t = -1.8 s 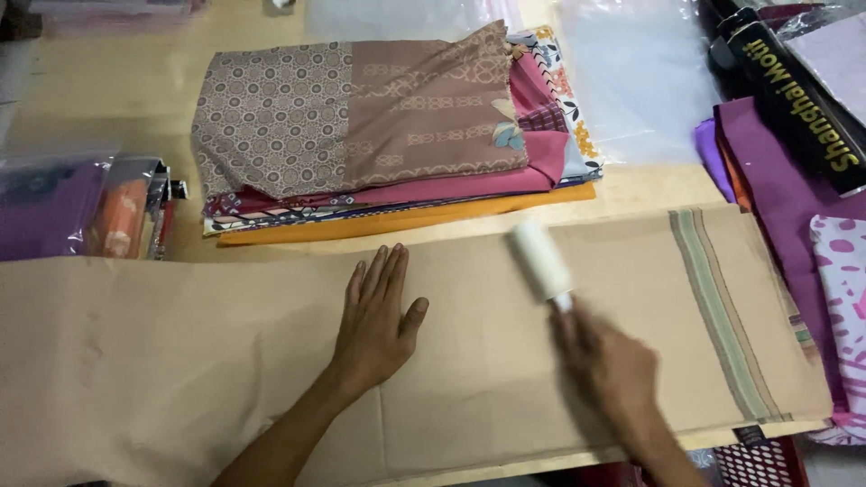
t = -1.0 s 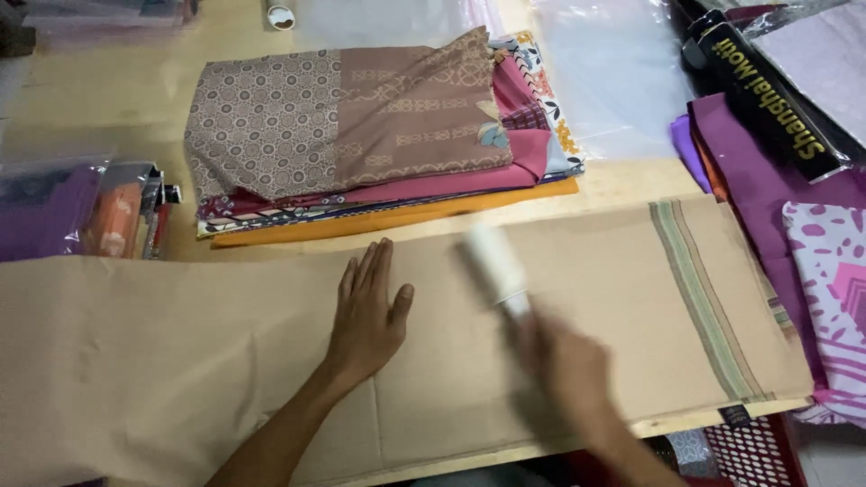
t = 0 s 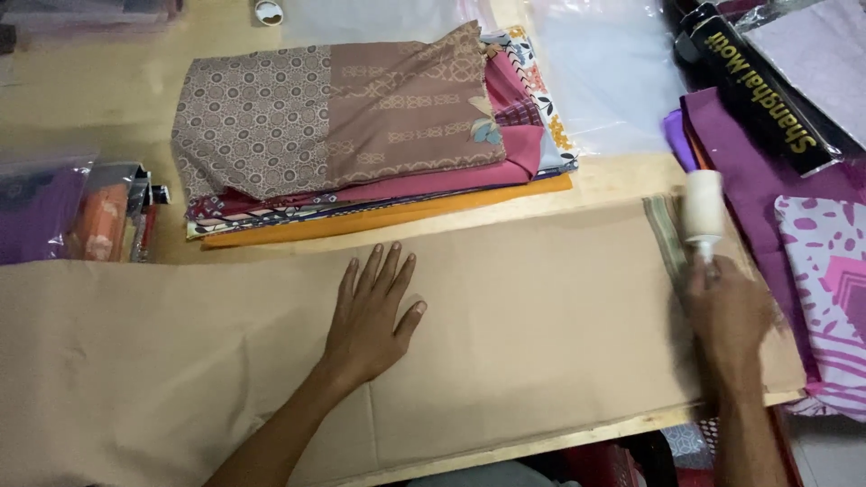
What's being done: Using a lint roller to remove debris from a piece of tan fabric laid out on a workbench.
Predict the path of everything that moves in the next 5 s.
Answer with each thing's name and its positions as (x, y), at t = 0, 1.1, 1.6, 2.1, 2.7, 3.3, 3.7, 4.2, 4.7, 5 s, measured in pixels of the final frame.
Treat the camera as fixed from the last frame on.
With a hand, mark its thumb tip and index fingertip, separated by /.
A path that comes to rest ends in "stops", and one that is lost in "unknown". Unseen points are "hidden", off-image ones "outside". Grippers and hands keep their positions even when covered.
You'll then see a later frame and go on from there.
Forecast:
white lint roller: (704, 212) (695, 212) (530, 236) (514, 243) (702, 211) (482, 258) (710, 209) (463, 264) (545, 228) (706, 209)
left hand: (421, 305)/(413, 256) (416, 298)/(406, 250) (406, 285)/(388, 240) (415, 296)/(392, 244) (413, 294)/(390, 247) (423, 304)/(397, 247) (420, 302)/(397, 247) (411, 291)/(380, 240) (423, 298)/(402, 255) (420, 301)/(402, 251)
right hand: (697, 259)/(705, 273) (696, 261)/(707, 267) (538, 297)/(554, 303) (531, 311)/(533, 294) (683, 265)/(696, 264) (517, 318)/(512, 296) (710, 257)/(717, 256) (488, 325)/(488, 315) (561, 287)/(563, 271) (705, 256)/(713, 258)

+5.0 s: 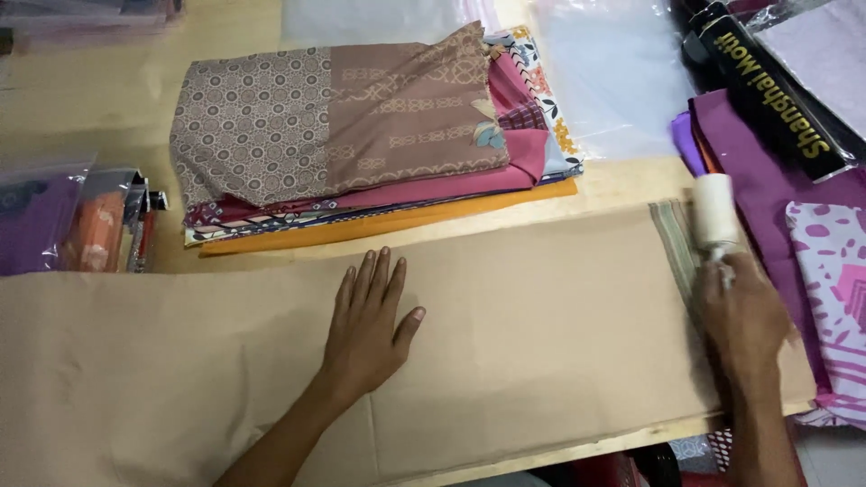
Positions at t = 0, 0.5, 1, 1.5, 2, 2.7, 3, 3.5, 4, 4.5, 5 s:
white lint roller: (714, 216) (507, 248) (559, 226) (705, 214) (450, 270) (714, 204) (479, 268) (584, 225) (714, 210) (421, 319) (715, 212)
left hand: (421, 310)/(402, 259) (412, 302)/(387, 249) (417, 304)/(401, 257) (415, 306)/(401, 257) (410, 299)/(388, 248) (410, 300)/(390, 251) (404, 294)/(384, 247) (414, 303)/(403, 260) (417, 309)/(404, 257) (422, 316)/(391, 248) (428, 321)/(415, 263)
right hand: (713, 264)/(722, 266) (540, 327)/(542, 300) (569, 286)/(580, 276) (689, 265)/(698, 279) (485, 344)/(487, 305) (708, 255)/(719, 255) (506, 330)/(512, 313) (594, 279)/(597, 281) (701, 262)/(709, 266) (466, 386)/(459, 349) (716, 260)/(721, 259)

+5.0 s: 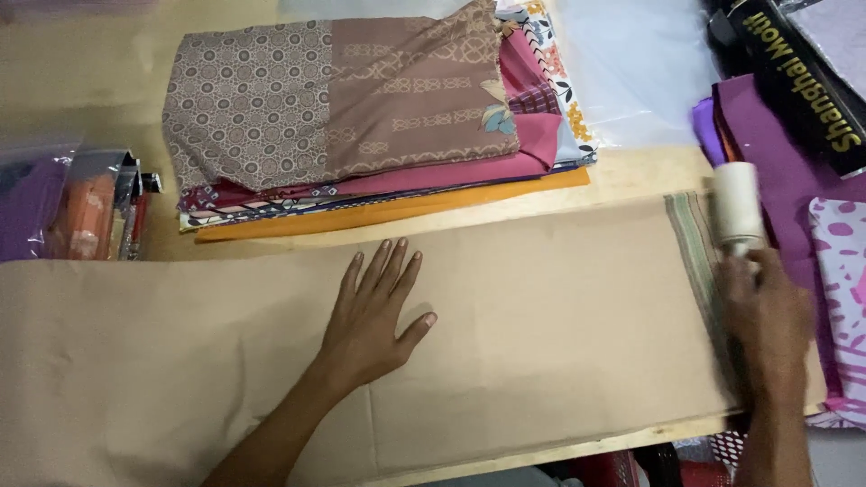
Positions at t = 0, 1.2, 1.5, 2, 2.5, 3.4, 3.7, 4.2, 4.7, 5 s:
white lint roller: (737, 208) (676, 216) (753, 217) (417, 334) (638, 226) (440, 325) (576, 247) (764, 233) (416, 334) (531, 253)
left hand: (433, 317)/(419, 256) (430, 312)/(421, 256) (429, 311)/(420, 256) (393, 295)/(377, 236) (422, 303)/(409, 249) (409, 293)/(398, 242) (422, 304)/(415, 251) (422, 303)/(415, 251) (401, 297)/(397, 247) (433, 318)/(431, 258)
right hand: (735, 260)/(740, 258) (675, 266)/(681, 267) (745, 270)/(758, 267) (458, 398)/(458, 358) (644, 283)/(651, 282) (484, 395)/(480, 354) (583, 311)/(591, 296) (750, 286)/(765, 284) (465, 395)/(457, 355) (551, 314)/(553, 297)

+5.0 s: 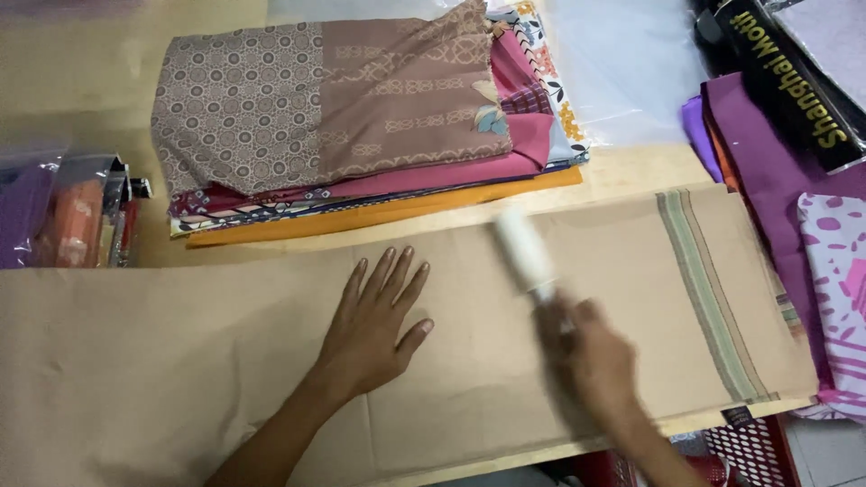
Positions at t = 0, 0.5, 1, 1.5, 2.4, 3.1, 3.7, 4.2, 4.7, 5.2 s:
white lint roller: (525, 253) (735, 224) (413, 350) (707, 227) (567, 278) (674, 264) (556, 322) (780, 297) (540, 372) (456, 406)
left hand: (429, 320)/(426, 260) (427, 320)/(426, 268) (409, 315)/(368, 244) (432, 323)/(422, 261) (444, 339)/(437, 269) (431, 320)/(428, 268) (462, 368)/(468, 303) (477, 419)/(482, 327) (456, 358)/(458, 301) (430, 331)/(438, 289)
right hand: (546, 314)/(548, 297) (725, 278)/(733, 274) (452, 410)/(453, 370) (704, 280)/(707, 304) (577, 348)/(590, 331) (659, 336)/(670, 335) (569, 398)/(581, 374) (772, 356)/(785, 347) (572, 442)/(569, 419) (518, 470)/(500, 434)

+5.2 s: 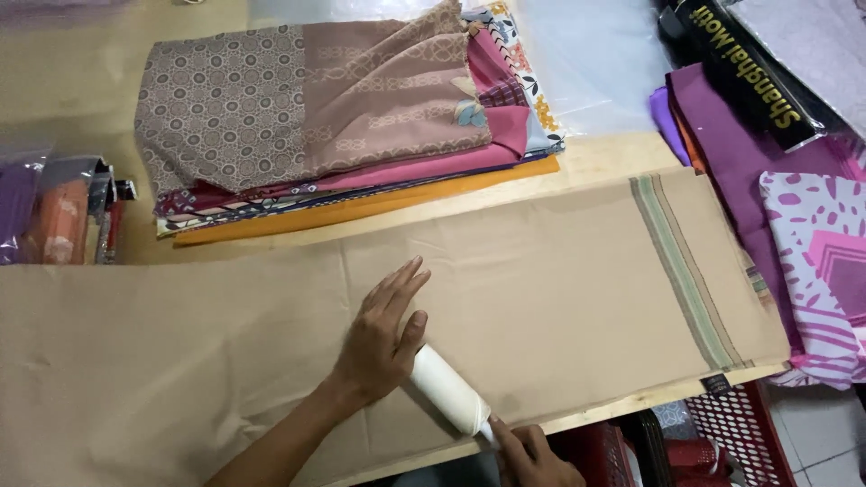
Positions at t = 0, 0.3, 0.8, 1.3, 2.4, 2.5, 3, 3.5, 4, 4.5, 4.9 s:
white lint roller: (451, 392) (450, 392) (450, 401) (592, 305) (655, 310) (718, 298) (635, 314) (575, 322) (741, 286) (441, 323) (592, 228)
left hand: (423, 313)/(429, 273) (424, 311)/(433, 279) (439, 339)/(465, 303) (465, 369)/(470, 301) (489, 429)/(495, 334) (489, 432)/(496, 335) (487, 439)/(483, 313) (477, 384)/(483, 317) (475, 380)/(480, 315) (395, 290)/(388, 241) (399, 289)/(382, 244)
right hand: (514, 451)/(495, 416) (505, 452)/(495, 424) (502, 447)/(487, 428) (604, 384)/(634, 396) (660, 376)/(687, 393) (719, 366)/(735, 347) (638, 394)/(651, 378) (596, 414)/(611, 381) (738, 349)/(751, 333) (488, 386)/(490, 360) (608, 274)/(624, 292)

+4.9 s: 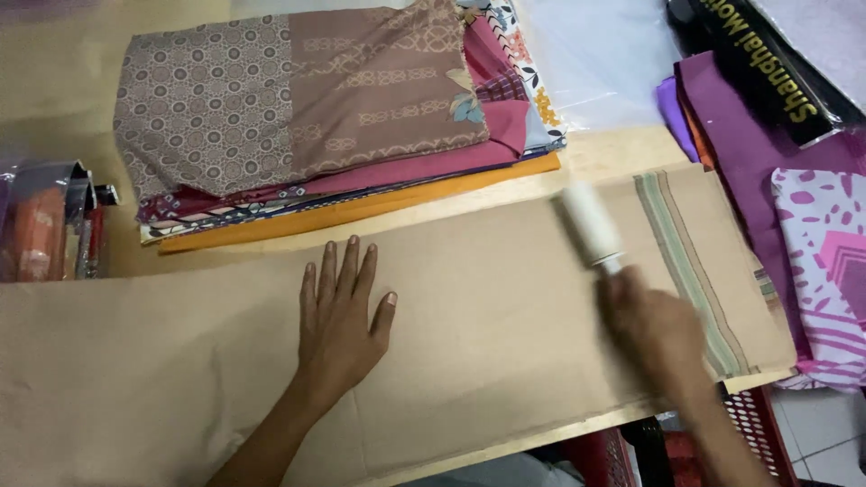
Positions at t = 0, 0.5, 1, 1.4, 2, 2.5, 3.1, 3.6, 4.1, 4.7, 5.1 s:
white lint roller: (593, 230) (658, 203) (408, 282) (562, 198) (563, 197) (481, 235) (675, 189) (422, 287) (719, 203) (383, 320) (553, 207)
left hand: (392, 296)/(373, 249) (390, 295)/(368, 246) (389, 295)/(375, 240) (404, 300)/(392, 253) (390, 293)/(366, 242) (390, 294)/(364, 243) (392, 296)/(369, 245) (394, 300)/(364, 239) (405, 309)/(389, 254) (374, 299)/(347, 240) (408, 308)/(386, 253)
right hand: (610, 279)/(625, 297) (653, 270)/(664, 294) (451, 340)/(445, 319) (595, 270)/(587, 241) (593, 273)/(594, 254) (529, 313)/(520, 290) (680, 248)/(685, 235) (475, 367)/(458, 319) (715, 248)/(721, 248) (443, 379)/(421, 344) (579, 277)/(580, 264)

